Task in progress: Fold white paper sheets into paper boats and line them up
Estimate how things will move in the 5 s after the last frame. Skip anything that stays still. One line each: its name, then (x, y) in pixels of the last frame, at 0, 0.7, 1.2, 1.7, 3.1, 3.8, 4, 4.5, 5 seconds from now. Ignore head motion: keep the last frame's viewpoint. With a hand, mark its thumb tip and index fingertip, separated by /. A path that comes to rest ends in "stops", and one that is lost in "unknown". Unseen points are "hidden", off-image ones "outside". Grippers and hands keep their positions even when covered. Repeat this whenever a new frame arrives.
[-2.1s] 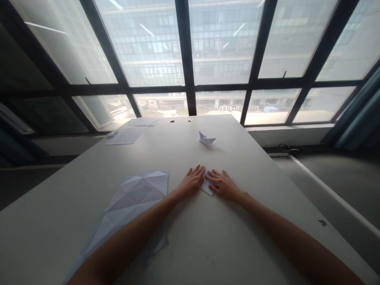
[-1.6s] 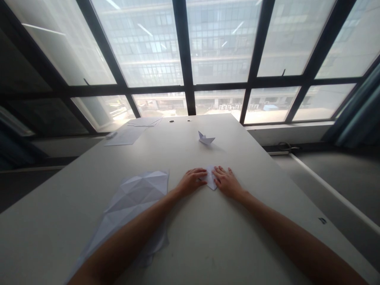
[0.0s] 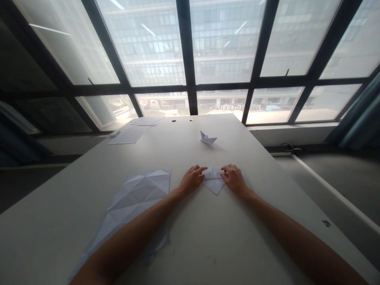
white paper folded into a boat: (214, 180) (215, 180) (215, 180) (215, 178) (213, 175) (211, 173) (211, 173) (212, 174) (214, 176)
left hand: (204, 175)/(209, 169) (213, 187)/(214, 171) (213, 189)/(214, 172) (211, 183)/(213, 176) (211, 186)/(209, 169) (206, 173)/(206, 170) (206, 175)/(209, 174) (206, 174)/(209, 172) (212, 185)/(216, 172)
right hand: (223, 173)/(221, 170) (215, 180)/(214, 169) (217, 182)/(214, 171) (219, 177)/(216, 174) (216, 179)/(220, 169) (219, 174)/(217, 175) (219, 176)/(216, 178) (219, 175)/(217, 175) (218, 178)/(212, 171)

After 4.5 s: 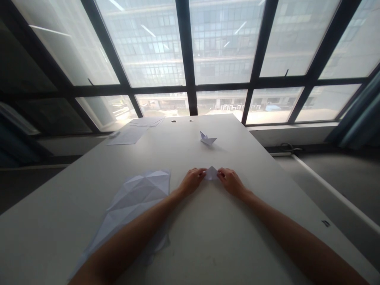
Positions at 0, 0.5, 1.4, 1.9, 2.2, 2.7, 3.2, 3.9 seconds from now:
left hand: (206, 174)/(208, 172) (211, 185)/(215, 172) (212, 183)/(210, 174) (210, 181)/(207, 176) (208, 178)/(208, 175) (205, 175)/(209, 167) (205, 170)/(208, 167) (211, 177)/(211, 172)
right hand: (218, 175)/(217, 175) (217, 178)/(212, 171) (215, 179)/(215, 171) (214, 180)/(215, 172) (215, 179)/(215, 172) (216, 175)/(212, 169) (212, 180)/(207, 169) (212, 178)/(211, 173)

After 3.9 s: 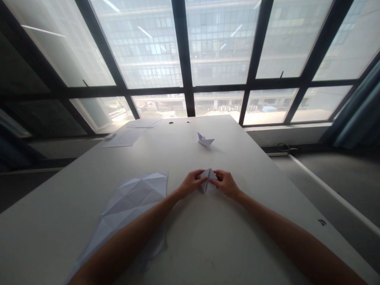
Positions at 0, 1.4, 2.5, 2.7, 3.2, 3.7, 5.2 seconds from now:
white paper folded into a boat: (208, 180) (213, 180) (210, 187) (209, 186) (206, 182) (206, 170) (207, 188)
left hand: (209, 178)/(209, 173) (213, 191)/(211, 179) (209, 176)/(203, 185) (209, 175)/(203, 185) (205, 172)/(202, 182) (193, 163)/(192, 166) (201, 170)/(202, 170)
right hand: (210, 180)/(209, 174) (214, 173)/(219, 180) (213, 175)/(218, 184) (212, 177)/(217, 185) (214, 175)/(218, 184) (222, 166)/(218, 169) (208, 187)/(216, 192)

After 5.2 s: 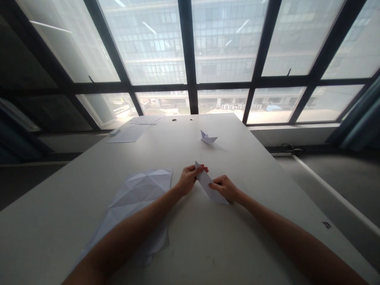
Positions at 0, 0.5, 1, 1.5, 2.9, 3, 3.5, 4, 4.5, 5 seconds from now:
white paper folded into a boat: (210, 185) (209, 184) (201, 169) (198, 166) (211, 177) (207, 179) (210, 178) stops
left hand: (204, 168)/(205, 167) (201, 165)/(207, 166) (203, 167)/(205, 166) (198, 163)/(199, 162) (208, 174)/(211, 166) (209, 176)/(214, 169) (210, 177)/(211, 176) (208, 178)/(210, 179) (203, 174)/(206, 167) (198, 168)/(202, 165)
right hand: (210, 185)/(218, 190) (210, 183)/(218, 189) (210, 177)/(212, 187) (212, 176)/(212, 184) (209, 181)/(213, 183) (212, 178)/(214, 184) (216, 177)/(216, 181) (218, 178)/(220, 183) (223, 169)/(226, 177) (215, 142)/(216, 137)

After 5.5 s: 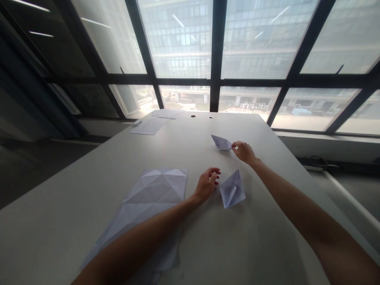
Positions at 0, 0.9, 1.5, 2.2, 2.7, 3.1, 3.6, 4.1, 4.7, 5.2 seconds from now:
white paper folded into a boat: (232, 190) (232, 190) (232, 190) (232, 190) (232, 190) (232, 190) (232, 190) (247, 166) (239, 148) (240, 146)
right hand: (234, 149)/(231, 147) (234, 150)/(229, 145) (234, 143)/(228, 140) (225, 148)/(223, 146) (222, 146)/(226, 141) (222, 141)/(225, 139) (233, 176)/(241, 183) (250, 165)/(253, 170) (240, 147)/(244, 145) unknown

